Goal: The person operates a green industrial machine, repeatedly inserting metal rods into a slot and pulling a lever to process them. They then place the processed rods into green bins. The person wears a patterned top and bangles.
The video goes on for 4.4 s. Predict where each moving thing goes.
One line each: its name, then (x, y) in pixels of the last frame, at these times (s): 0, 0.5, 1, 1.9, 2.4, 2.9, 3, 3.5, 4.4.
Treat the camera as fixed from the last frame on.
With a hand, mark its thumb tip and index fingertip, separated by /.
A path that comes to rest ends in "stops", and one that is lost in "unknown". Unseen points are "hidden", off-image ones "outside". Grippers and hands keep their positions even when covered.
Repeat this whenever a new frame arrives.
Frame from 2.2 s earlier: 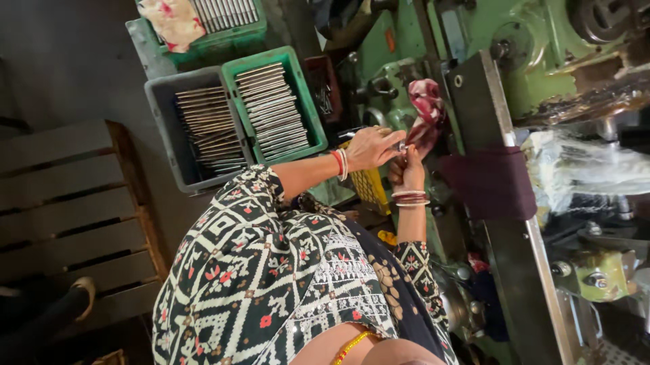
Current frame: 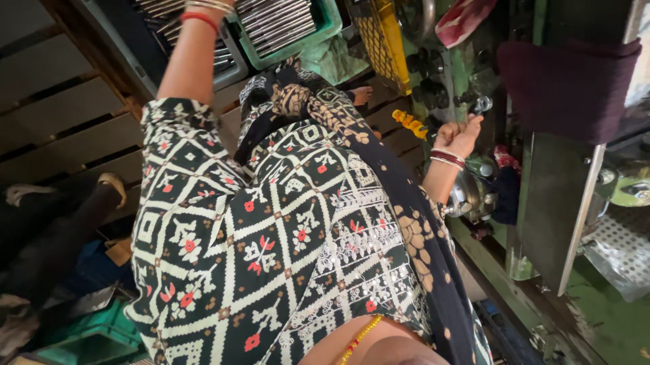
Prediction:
small steel ring clamp: (482, 104) (480, 97) (467, 96) (432, 34) (456, 64) (416, 104) (433, 119) (441, 110) hidden
steel rod: hidden hidden hidden (426, 31) (470, 58) (437, 78) (443, 83) (447, 81) hidden
right hand: (492, 111)/(478, 109) (488, 104)/(473, 103) (473, 105)/(460, 104) (444, 42)/(432, 47) (469, 73)/(454, 74) (422, 92)/(407, 117) (428, 97)/(412, 123) (458, 111)/(446, 118) outside

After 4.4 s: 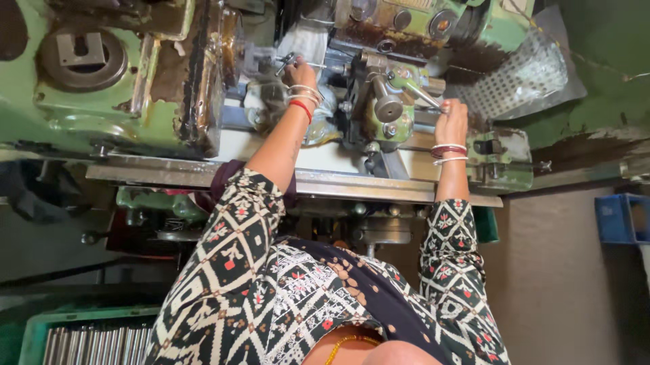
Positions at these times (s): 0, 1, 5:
right hand: (445, 102)/(443, 96) (446, 107)/(445, 104) (441, 128)/(440, 115)

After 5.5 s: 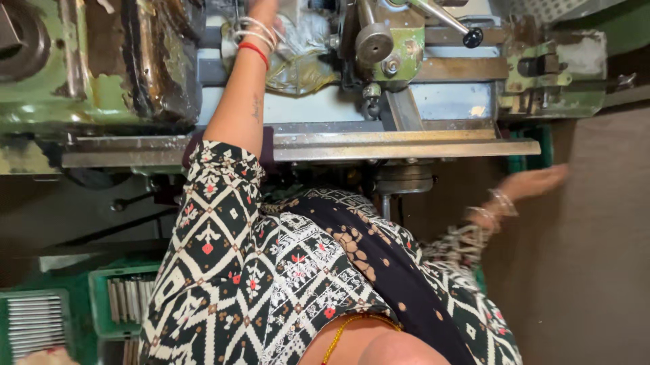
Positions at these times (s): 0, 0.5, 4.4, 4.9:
small steel ring clamp: hidden hidden (210, 226) (189, 229)
left hand: outside (194, 64)/(172, 48) (189, 248)/(195, 250) (194, 236)/(189, 223)
right hand: (559, 152)/(578, 144) (457, 176)/(463, 167) (207, 227)/(213, 228) (187, 240)/(180, 243)

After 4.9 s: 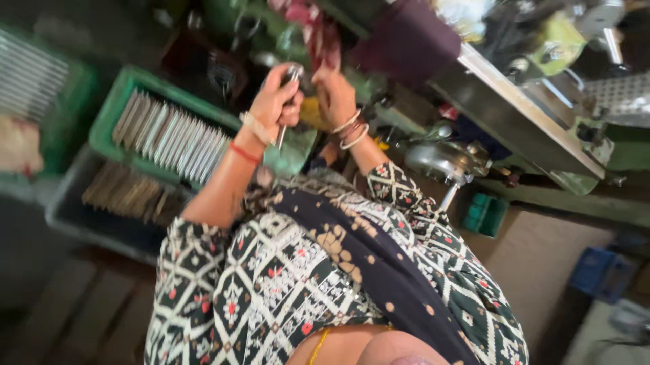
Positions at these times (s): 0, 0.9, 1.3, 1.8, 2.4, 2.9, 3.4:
steel lever with black ball knob: (612, 46) (612, 46) (612, 46) (612, 46) (612, 46) (612, 46) (612, 30)
small steel ring clamp: (294, 73) (346, 63) (324, 62) (303, 70) (371, 66) hidden hidden
steel rod: (286, 114) (281, 76) (279, 57) (263, 69) (370, 65) outside outside
left hand: (295, 82)/(295, 67) (353, 60)/(341, 54) (329, 66)/(314, 61) (311, 77)/(303, 62) (401, 63)/(367, 67) outside outside
right hand: (312, 73)/(308, 69) (365, 61)/(358, 62) (325, 67)/(318, 89) (324, 73)/(320, 84) (474, 85)/(469, 89) outside (630, 42)/(621, 47)

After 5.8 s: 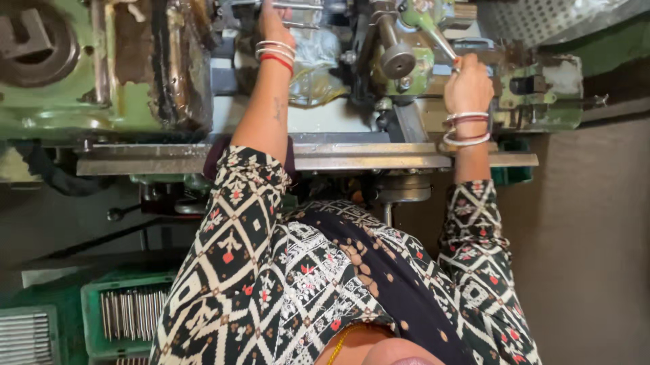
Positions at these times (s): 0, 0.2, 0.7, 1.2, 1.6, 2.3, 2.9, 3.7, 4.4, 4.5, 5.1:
steel lever with black ball knob: (441, 42) (455, 33) (446, 49) stops
small steel ring clamp: hidden hidden hidden hidden hidden (187, 228) (205, 227) (274, 166) (281, 172) (275, 175) (251, 185)
steel rod: hidden hidden hidden hidden hidden (161, 260) (174, 255) hidden hidden hidden hidden
right hand: (461, 63)/(462, 58) (469, 70)/(474, 45) (587, 136)/(604, 120) (469, 164)/(473, 153) (290, 190)/(292, 193) (196, 215)/(206, 220) (210, 213)/(214, 217) (275, 162)/(275, 167) (291, 171)/(290, 177) (281, 175)/(282, 181) (256, 180)/(255, 188)

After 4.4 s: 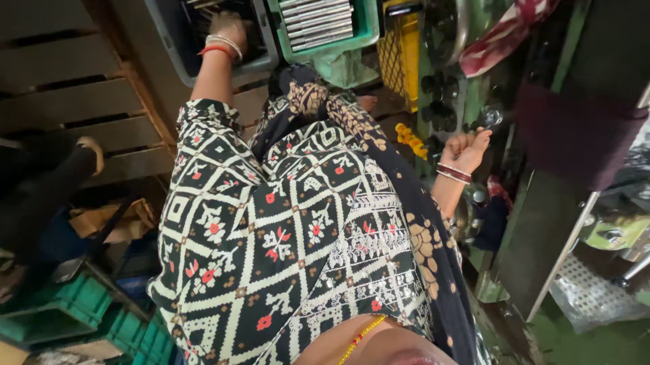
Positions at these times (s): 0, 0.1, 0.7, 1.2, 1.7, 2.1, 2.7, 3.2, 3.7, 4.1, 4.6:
steel lever with black ball knob: (631, 264) (631, 264) (631, 264) (631, 264) (631, 264) (631, 264) (631, 264) (631, 264) (631, 264) (626, 254) (617, 242)
small steel ring clamp: (492, 118) (492, 114) (480, 86) (468, 22) (474, 3) (450, 12) (394, 2) outside outside hidden hidden
steel rod: hidden hidden (205, 8) (448, 33) (434, 34) (437, 5) outside outside outside (644, 144) (646, 138)
left hand: (248, 32)/(252, 16) (247, 29)/(244, 24) outside (470, 35)/(491, 11) (487, 19)/(498, 4) (447, 57)/(474, 36) (447, 85)/(450, 71) (379, 8)/(350, 3) outside outside outside
right hand: (496, 131)/(484, 128) (494, 123)/(481, 121) (488, 92)/(474, 91) (478, 27)/(464, 27) (501, 19)/(484, 21) (464, 26)/(447, 48) (439, 65)/(436, 64) (444, 134)/(437, 136) (602, 257)/(600, 259) (615, 272)/(620, 270) (593, 258)/(597, 257)

